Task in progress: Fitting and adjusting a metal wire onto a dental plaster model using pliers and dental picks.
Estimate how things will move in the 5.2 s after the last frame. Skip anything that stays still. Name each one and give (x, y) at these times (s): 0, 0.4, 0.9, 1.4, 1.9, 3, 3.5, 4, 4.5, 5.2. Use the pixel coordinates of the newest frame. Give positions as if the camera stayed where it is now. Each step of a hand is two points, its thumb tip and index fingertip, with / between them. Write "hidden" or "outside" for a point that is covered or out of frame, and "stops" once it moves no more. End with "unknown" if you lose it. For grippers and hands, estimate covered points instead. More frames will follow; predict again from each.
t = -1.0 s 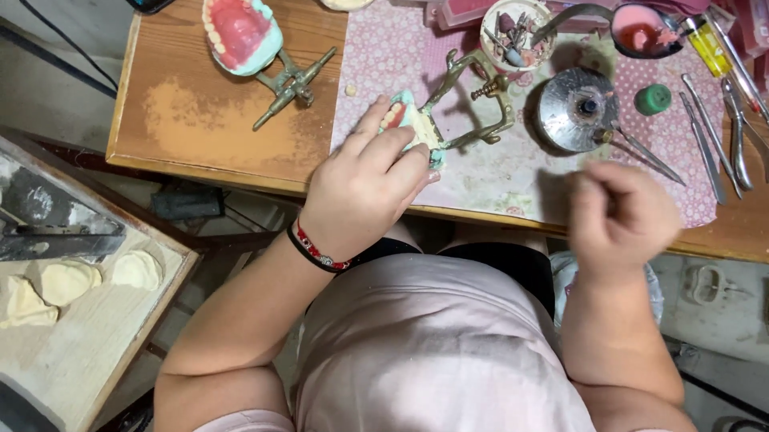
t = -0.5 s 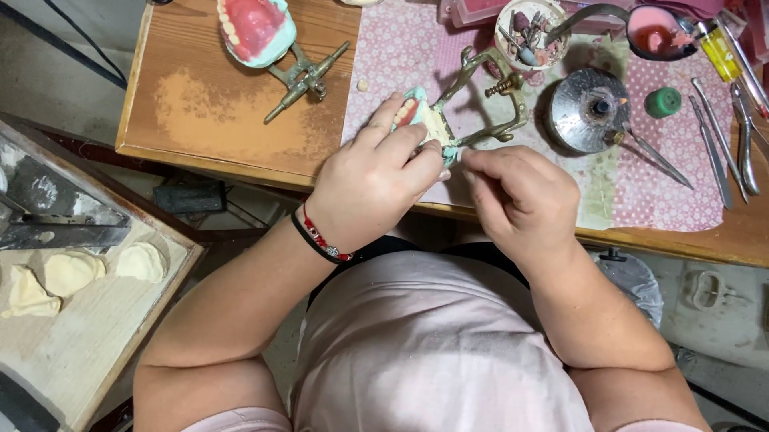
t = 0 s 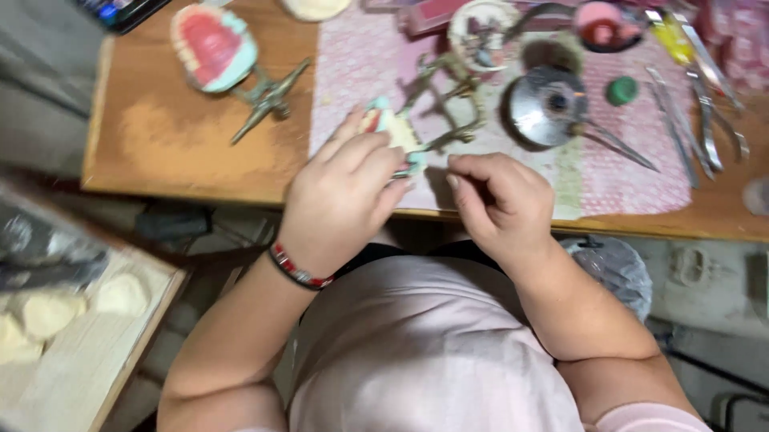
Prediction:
slim double-ended metal dental pick: (678, 126) (685, 114) (622, 156) (513, 228) (482, 239) (488, 228) (464, 239) (484, 228) (508, 216) (469, 184)
left hand: (410, 182)/(400, 165) (412, 163)/(411, 159) (420, 171)/(417, 162) (403, 155)/(404, 163) (396, 151)/(400, 166) (398, 150)/(398, 167) (398, 152)/(397, 170) (390, 151)/(393, 173) (388, 160)/(406, 158) (399, 152)/(402, 160)
right hand: (455, 175)/(453, 167) (707, 148)/(712, 136) (721, 135)/(717, 113) (467, 197)/(487, 204) (447, 203)/(458, 213) (453, 199)/(466, 211) (437, 187)/(442, 206) (450, 194)/(463, 206) (480, 166)/(467, 155) (429, 156)/(455, 159)

